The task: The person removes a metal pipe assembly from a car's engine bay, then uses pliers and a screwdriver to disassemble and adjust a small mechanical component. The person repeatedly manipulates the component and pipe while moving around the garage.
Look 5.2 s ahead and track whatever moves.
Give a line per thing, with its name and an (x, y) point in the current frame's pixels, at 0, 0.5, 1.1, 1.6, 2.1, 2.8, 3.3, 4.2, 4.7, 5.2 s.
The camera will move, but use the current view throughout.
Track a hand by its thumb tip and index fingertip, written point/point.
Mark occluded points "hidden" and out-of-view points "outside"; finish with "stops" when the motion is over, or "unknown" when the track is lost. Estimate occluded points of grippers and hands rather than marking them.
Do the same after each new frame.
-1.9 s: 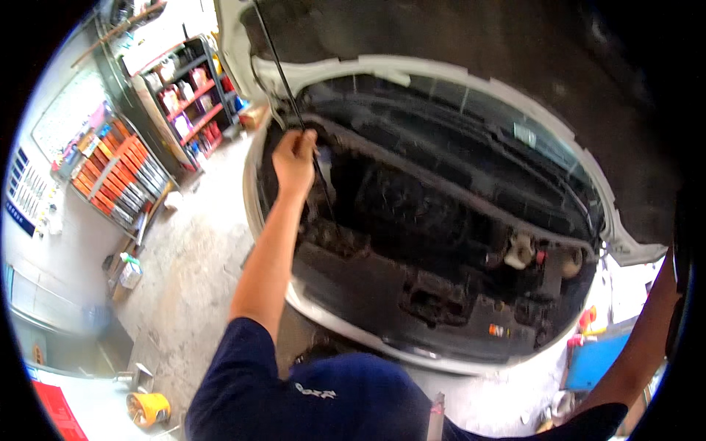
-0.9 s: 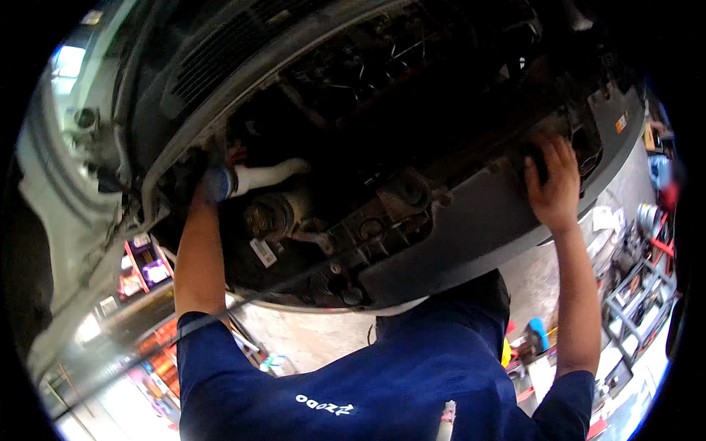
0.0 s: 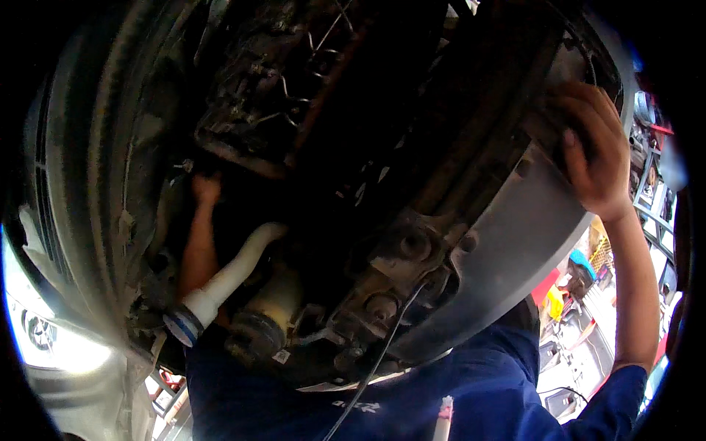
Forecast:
bent metal pipe assembly with bracket and sensor: hidden hidden hidden hidden (175, 321) outside outside outside hidden hidden
left hand: (220, 166)/(206, 165) (206, 187)/(189, 186) (208, 254)/(192, 234) (229, 256)/(210, 235) (173, 329)/(169, 326) outside outside outside unknown
right hand: (579, 130)/(566, 100) (577, 128)/(569, 102) (577, 128)/(573, 103) (573, 125)/(567, 98) (569, 119)/(562, 85) (555, 109)/(551, 75) outside (571, 410)/(568, 399) (635, 367)/(621, 371) (659, 342)/(648, 350)

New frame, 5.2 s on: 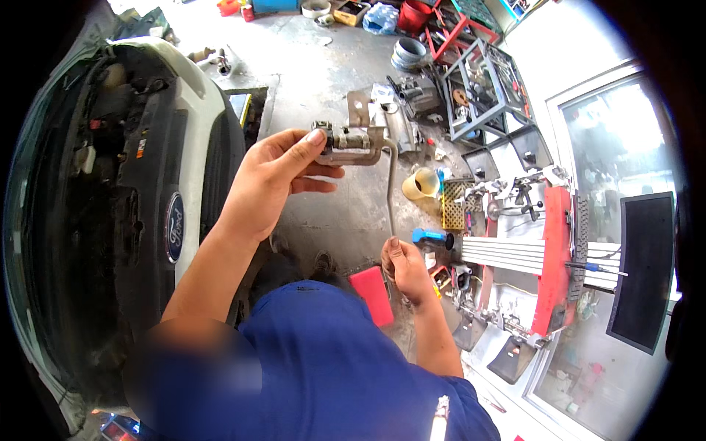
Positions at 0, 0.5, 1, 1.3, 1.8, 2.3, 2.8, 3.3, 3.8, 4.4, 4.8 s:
bent metal pipe assembly with bracket and sensor: (388, 154) (365, 65) (355, 22) outside outside outside outside outside outside outside outside
left hand: (316, 131)/(332, 144) (298, 35)/(312, 47) (309, 2)/(313, 8) outside outside outside outside outside outside outside outside
right hand: (391, 239)/(387, 262) (376, 153)/(373, 179) (365, 82)/(365, 103) (379, 43)/(378, 58) (392, 4)/(395, 17) outside outside outside outside outside outside

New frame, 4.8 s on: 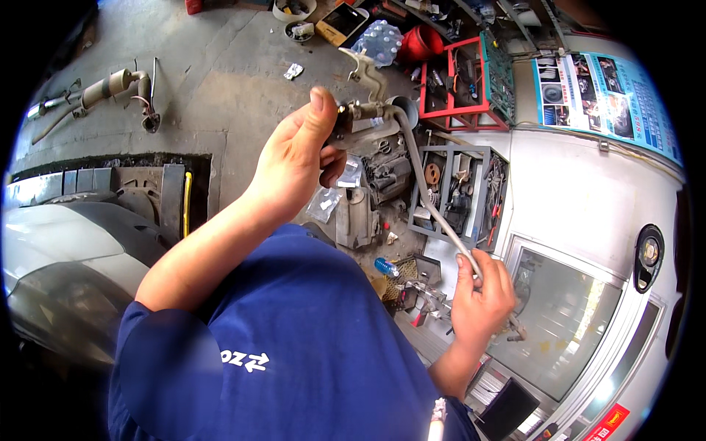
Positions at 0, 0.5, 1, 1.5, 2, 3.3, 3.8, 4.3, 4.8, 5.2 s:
bent metal pipe assembly with bracket and sensor: (408, 138) (384, 119) outside outside hidden hidden hidden hidden hidden hidden
left hand: (318, 85)/(347, 135) (337, 58)/(363, 82) outside unknown
right hand: (462, 260)/(476, 254) (422, 200)/(429, 196) (398, 54)/(401, 56) outside unknown

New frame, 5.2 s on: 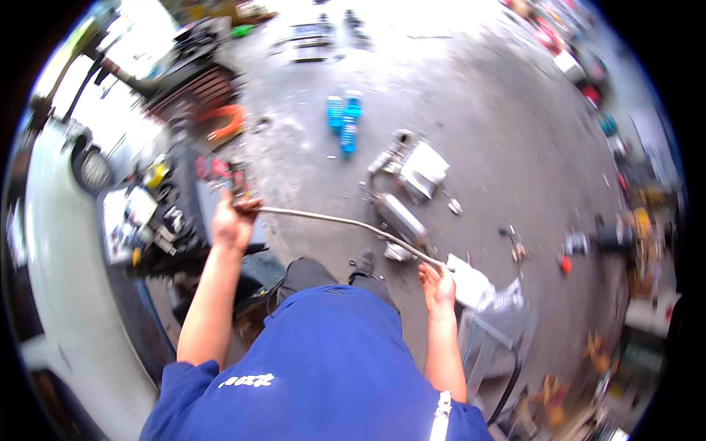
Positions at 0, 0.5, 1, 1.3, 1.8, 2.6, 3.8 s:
bent metal pipe assembly with bracket and sensor: (314, 216) (257, 128) (232, 98) (221, 91) (221, 85) (297, 7) (457, 32)
cigarette: (441, 416) (441, 416) outside outside outside (385, 82) hidden
left hand: (222, 189)/(240, 198) (245, 133)/(254, 135) (230, 99)/(230, 104) (216, 85)/(217, 91) (221, 81)/(220, 85) (300, 7)/(299, 8) (463, 34)/(466, 43)
right hand: (444, 264)/(432, 263) (363, 72)/(345, 78) outside outside outside (366, 67)/(367, 68) outside

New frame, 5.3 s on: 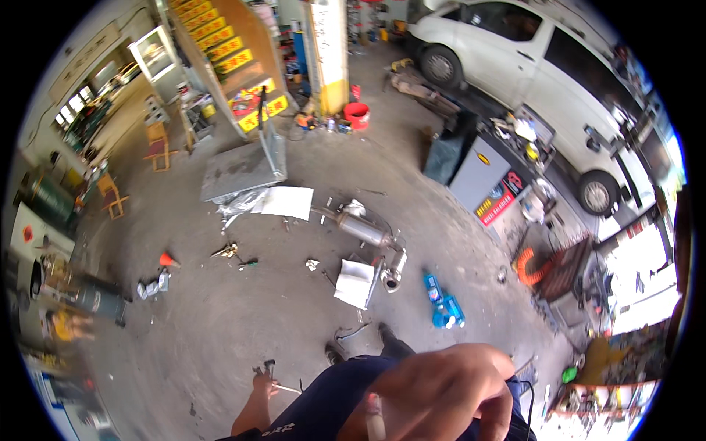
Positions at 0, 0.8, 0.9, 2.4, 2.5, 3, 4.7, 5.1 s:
bent metal pipe assembly with bracket and sensor: (276, 381) (287, 345) (296, 341) (308, 347) (318, 337) (347, 329) (405, 191) (395, 186)
cigarette: (375, 417) (482, 425) (482, 425) (482, 425) (482, 425) (533, 382) hidden hidden
left hand: (268, 370)/(268, 374) (290, 337)/(282, 333) (297, 335)/(291, 334) (307, 334)/(301, 335) (315, 327)/(309, 329) (350, 316)/(342, 317) (407, 184)/(398, 186) (395, 179)/(385, 185)
right hand: outside (507, 309)/(517, 270) (505, 311)/(515, 276) (590, 287)/(586, 288) (555, 312)/(549, 314) (591, 329)/(577, 300) (514, 215)/(513, 216) (492, 172)/(492, 177)

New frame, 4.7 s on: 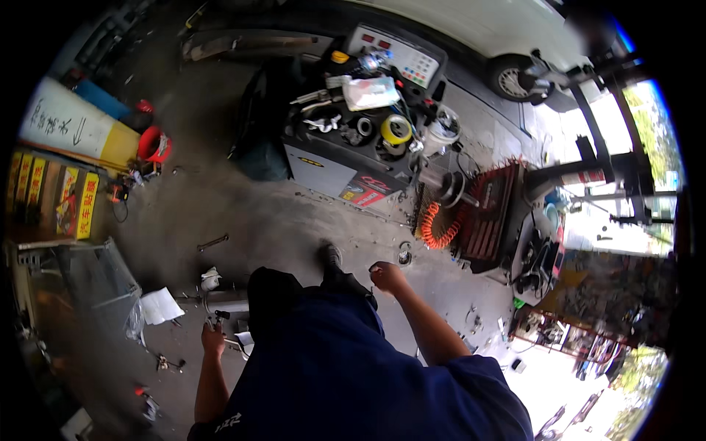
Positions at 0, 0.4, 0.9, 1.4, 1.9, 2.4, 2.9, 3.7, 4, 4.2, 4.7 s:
bent metal pipe assembly with bracket and sensor: (223, 329) (213, 316) (159, 268) (127, 174) (118, 104) (115, 57) (99, 78) (86, 75) (87, 75) (86, 79) (85, 65)
left hand: (219, 323)/(214, 323) (207, 311)/(205, 314) (155, 256)/(156, 261) (124, 169)/(124, 175) (121, 99)/(119, 103) (113, 56)/(112, 61) (98, 76)/(96, 83) (85, 73)/(84, 79) (87, 74)/(85, 80) (86, 76)/(85, 84) (81, 67)/(82, 70)
right hand: (373, 276)/(374, 273) (321, 209)/(324, 211) (250, 158)/(255, 163) (228, 87)/(230, 92) (202, 43)/(202, 48) (179, 38)/(182, 40) (121, 11)/(122, 12) unknown

